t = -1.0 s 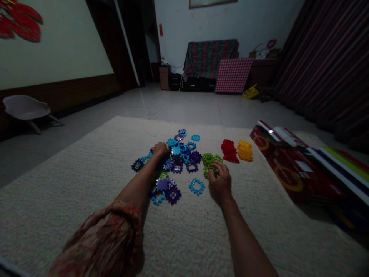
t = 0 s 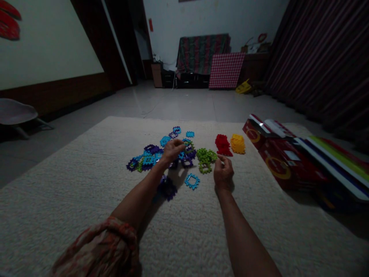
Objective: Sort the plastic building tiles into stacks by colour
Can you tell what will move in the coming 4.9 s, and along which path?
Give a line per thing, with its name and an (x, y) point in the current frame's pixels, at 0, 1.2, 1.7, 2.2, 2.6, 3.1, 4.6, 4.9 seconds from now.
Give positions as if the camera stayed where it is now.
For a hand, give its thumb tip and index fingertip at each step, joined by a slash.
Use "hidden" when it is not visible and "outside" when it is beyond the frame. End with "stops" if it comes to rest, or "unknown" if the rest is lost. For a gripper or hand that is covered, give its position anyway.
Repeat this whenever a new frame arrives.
left hand: (184, 146)/(183, 146) (185, 158)/(191, 154) (200, 153)/(202, 148) (202, 155)/(204, 151) (200, 155)/(204, 151) (203, 158)/(209, 151) (207, 163)/(211, 158) (205, 162)/(210, 155)
right hand: (218, 160)/(216, 156) (212, 161)/(211, 158) (216, 162)/(215, 157) (210, 163)/(208, 158) (211, 162)/(207, 155) (213, 160)/(208, 155) unknown

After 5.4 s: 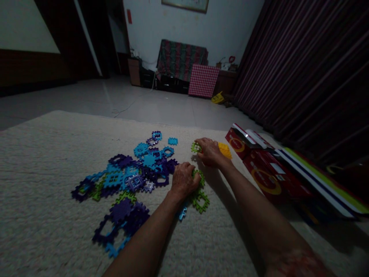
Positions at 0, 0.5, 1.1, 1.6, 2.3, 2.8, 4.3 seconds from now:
small green frame tile: hidden hidden (199, 166) (205, 169) (206, 170) (194, 146) (194, 149)
left hand: (195, 173)/(196, 170) (195, 172)/(195, 172) (195, 167)/(195, 168) (194, 170)/(196, 174) (192, 167)/(194, 172) (187, 163)/(187, 172) (187, 162)/(191, 165)
right hand: (200, 153)/(195, 143) (199, 152)/(194, 143) (203, 168)/(199, 168) (213, 170)/(209, 168) (207, 177)/(202, 169) (195, 151)/(194, 145) (204, 197)/(191, 169)

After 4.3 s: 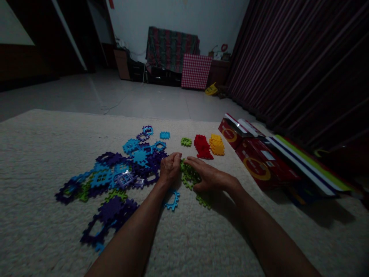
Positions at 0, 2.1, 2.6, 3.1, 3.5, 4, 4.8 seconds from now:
small green frame tile: hidden hidden (191, 145) (185, 140) stops
left hand: (179, 155)/(183, 158) (184, 171)/(191, 164) (184, 161)/(187, 157) (183, 160)/(186, 158) (183, 159)/(186, 156) (176, 159)/(182, 154) (179, 160)/(186, 156)

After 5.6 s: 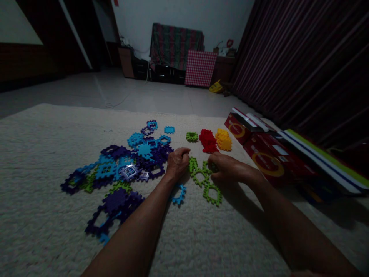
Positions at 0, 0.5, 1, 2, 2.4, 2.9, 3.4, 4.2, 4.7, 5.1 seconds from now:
green open frame tile: (209, 167) (197, 136) (192, 134) (191, 135) (191, 135) (191, 135) hidden hidden hidden hidden
green window lattice tile: hidden hidden hidden (191, 164) (193, 153) (193, 156) (194, 139) (192, 134) stops
left hand: (185, 155)/(191, 151) (184, 154)/(191, 150) (184, 154)/(191, 150) (179, 153)/(186, 146) (180, 153)/(187, 147) (181, 154)/(187, 147) (180, 153)/(186, 146) (179, 153)/(185, 146) stops
right hand: (215, 175)/(209, 168) (200, 144)/(198, 134) (196, 138)/(190, 128) (189, 172)/(188, 165) (195, 152)/(190, 149) (192, 161)/(189, 151) (194, 147)/(191, 136) (194, 149)/(189, 143) (192, 160)/(191, 162) (194, 159)/(192, 161)

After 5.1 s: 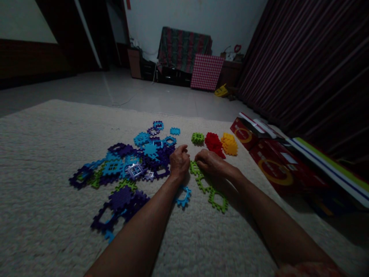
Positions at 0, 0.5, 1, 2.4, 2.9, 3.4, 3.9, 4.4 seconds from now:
green lattice tile: (195, 168) (198, 150) (196, 160) (198, 136) stops
green square frame tile: (204, 183) (204, 183) (204, 183) (203, 183) (199, 168) (197, 165) (196, 157) (199, 142)
right hand: (199, 162)/(196, 163) (204, 150)/(200, 149) (203, 167)/(193, 157) (206, 176)/(203, 173) (201, 164)/(199, 163) (202, 173)/(196, 163) (199, 164)/(193, 153) (201, 147)/(198, 133)

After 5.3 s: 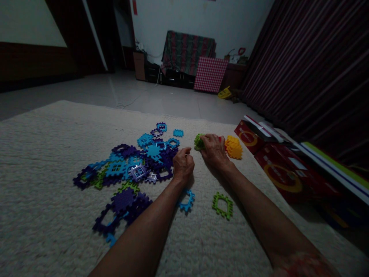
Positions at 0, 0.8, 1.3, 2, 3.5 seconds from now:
green square frame tile: (223, 205) (223, 205) (223, 205) (222, 206) (206, 151)
right hand: (203, 148)/(199, 138) (205, 149)/(205, 139) (206, 149)/(207, 140) (221, 199)/(217, 190) (207, 160)/(201, 145)

